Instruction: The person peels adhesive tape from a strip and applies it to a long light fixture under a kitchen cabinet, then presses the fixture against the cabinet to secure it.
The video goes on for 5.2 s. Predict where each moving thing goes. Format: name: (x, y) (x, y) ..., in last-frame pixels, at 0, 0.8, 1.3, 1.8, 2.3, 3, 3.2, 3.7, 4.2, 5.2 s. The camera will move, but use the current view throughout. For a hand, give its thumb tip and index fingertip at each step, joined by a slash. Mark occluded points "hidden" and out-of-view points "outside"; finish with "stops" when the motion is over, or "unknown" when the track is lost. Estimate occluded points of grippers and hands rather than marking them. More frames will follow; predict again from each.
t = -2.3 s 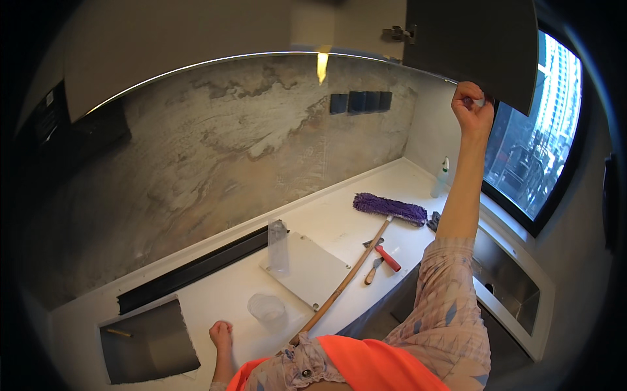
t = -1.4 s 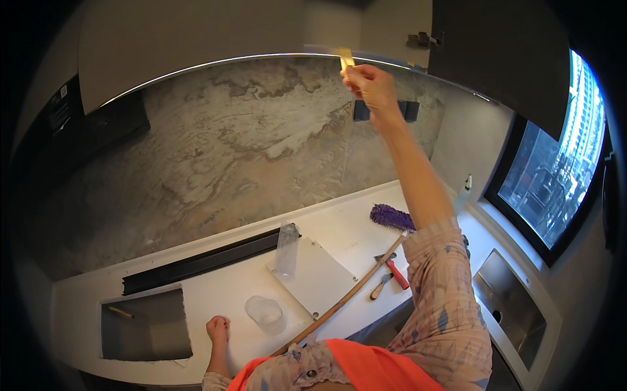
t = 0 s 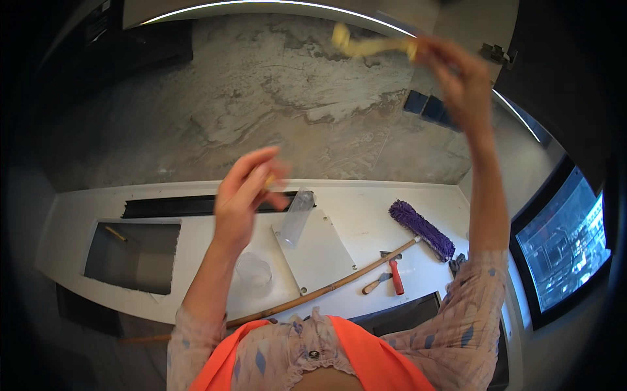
crumpled wad of yellow tape: (268, 181) (337, 211) hidden hidden hidden (308, 234) (344, 195) (335, 201) (319, 242) (320, 253)
strip of yellow masking tape: (486, 77) (486, 77) (477, 79) (483, 78) (474, 62) (402, 112) (364, 140) hidden hidden hidden
left hand: (264, 169)/(273, 148) (339, 200)/(340, 210) (286, 242)/(280, 256) (293, 246)/(286, 260) (296, 250)/(290, 262) (303, 214)/(315, 218) (328, 164)/(355, 170) (336, 180)/(331, 198) (329, 229)/(331, 234) (329, 240)/(331, 246)
right hand: (425, 58)/(418, 41) (488, 74)/(485, 69) (483, 77)/(484, 73) (488, 78)/(484, 72) (483, 61)/(479, 58) (474, 1)/outside (396, 134)/(392, 128) (426, 134)/(422, 126) (498, 77)/(496, 78) (498, 79)/(496, 80)

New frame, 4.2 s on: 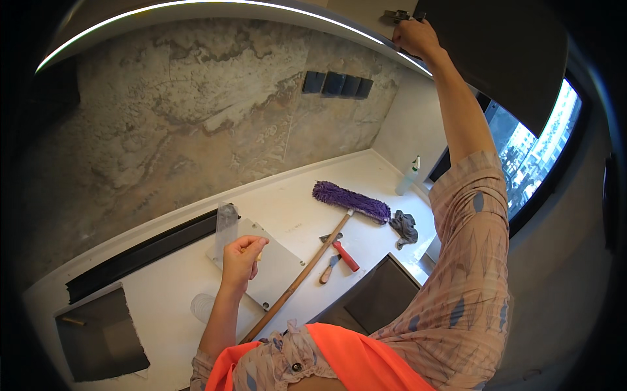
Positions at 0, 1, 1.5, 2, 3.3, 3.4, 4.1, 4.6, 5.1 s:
crumpled wad of yellow tape: (259, 257) (264, 266) (268, 268) (268, 269) (268, 271) (268, 270) (269, 269) (267, 203) (297, 187)
left hand: (264, 241)/(267, 244) (268, 251)/(272, 255) (271, 254)/(275, 258) (271, 255)/(275, 259) (272, 257)/(275, 261) (273, 257)/(275, 260) (269, 255)/(272, 258) (247, 184)/(276, 188) (293, 178)/(297, 184)
right hand: (403, 40)/(400, 41) (403, 41)/(400, 42) (404, 41)/(401, 42) (405, 43)/(403, 43) (404, 42)/(399, 39) (403, 42)/(399, 38) (389, 6)/(388, 3) (323, 82)/(319, 78) (392, 50)/(387, 46)

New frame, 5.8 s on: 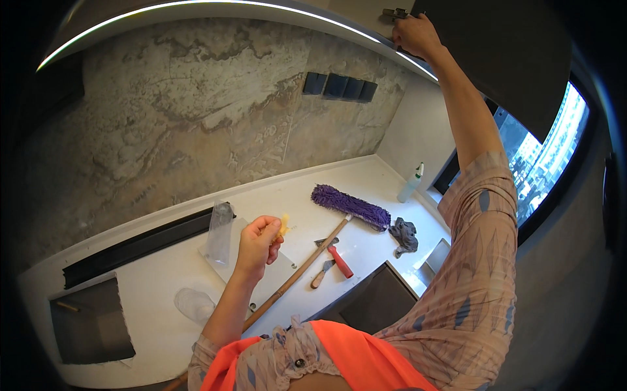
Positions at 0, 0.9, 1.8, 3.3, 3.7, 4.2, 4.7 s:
crumpled wad of yellow tape: (282, 228) (278, 236) (281, 237) (287, 239) (287, 242) (288, 240) (281, 245)
left hand: (276, 221)/(279, 226) (273, 230)/(276, 235) (276, 231)/(278, 237) (282, 234)/(284, 239) stops
right hand: (400, 38)/(400, 39) (401, 32)/(400, 34) (401, 32)/(396, 31) (399, 38)/(395, 35) (400, 34)/(394, 34) (398, 36)/(394, 34) (394, 33)/(392, 26)

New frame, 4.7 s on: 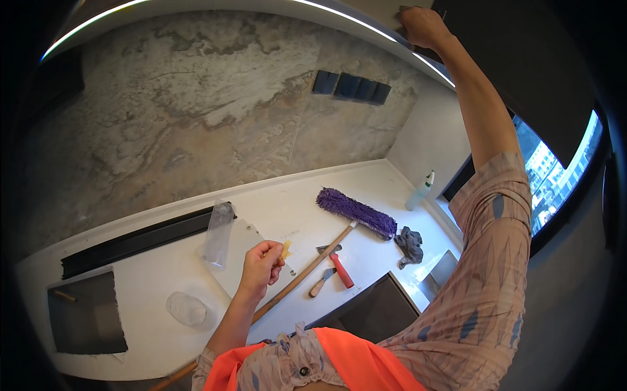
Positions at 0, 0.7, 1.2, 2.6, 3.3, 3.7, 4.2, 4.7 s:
crumpled wad of yellow tape: (280, 254) (269, 260) (224, 282) outside outside outside outside (145, 389)
right hand: (414, 34)/(412, 27) outside (226, 263)/(220, 256) unknown

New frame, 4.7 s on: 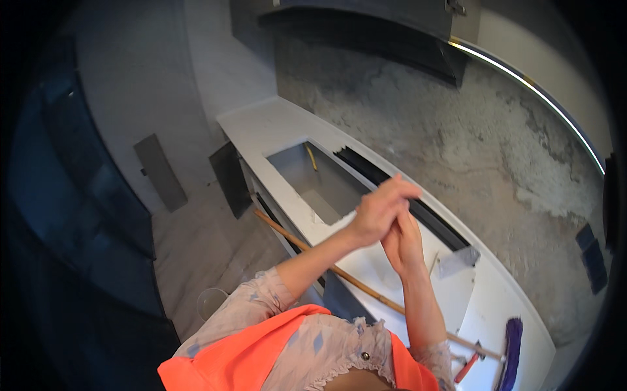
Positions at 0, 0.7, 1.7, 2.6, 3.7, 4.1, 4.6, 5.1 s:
crumpled wad of yellow tape: (353, 241) (454, 254) (456, 293) (456, 303) (461, 311) (458, 309) (449, 304) (467, 314)
left hand: (397, 201)/(413, 192) (468, 164)/(466, 165) (517, 84)/(512, 79) (518, 79)/(519, 86) (517, 81)/(516, 82) (518, 82)/(516, 83) (524, 87)/(519, 86) (520, 84)/(516, 84)
right hand: (407, 204)/(387, 193) (464, 240)/(454, 240) (461, 280)/(457, 276) (461, 288)/(455, 286) (468, 297)/(462, 294) (465, 295)/(460, 292) (456, 292)/(451, 287) (472, 301)/(467, 298)

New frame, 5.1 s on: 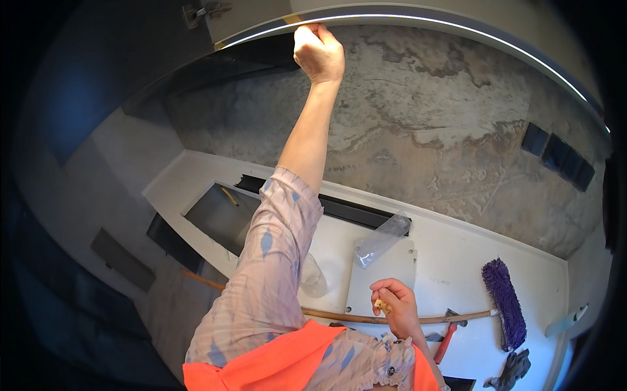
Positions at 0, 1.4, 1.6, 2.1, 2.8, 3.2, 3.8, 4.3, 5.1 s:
crumpled wad of yellow tape: (381, 305) (380, 302) (378, 302) (373, 299) (365, 295) (370, 284) (368, 277) (373, 257) (342, 183)
strip of yellow masking tape: (292, 20) (292, 20) (292, 20) (292, 20) (302, 32) (282, 36) (275, 8) outside (316, 118)
left hand: (323, 25)/(320, 29) (320, 28)/(317, 33) (321, 35)/(319, 36) (318, 25)/(321, 31) (307, 46)/(310, 57) (291, 57)/(298, 69) outside outside (336, 92)/(340, 115)

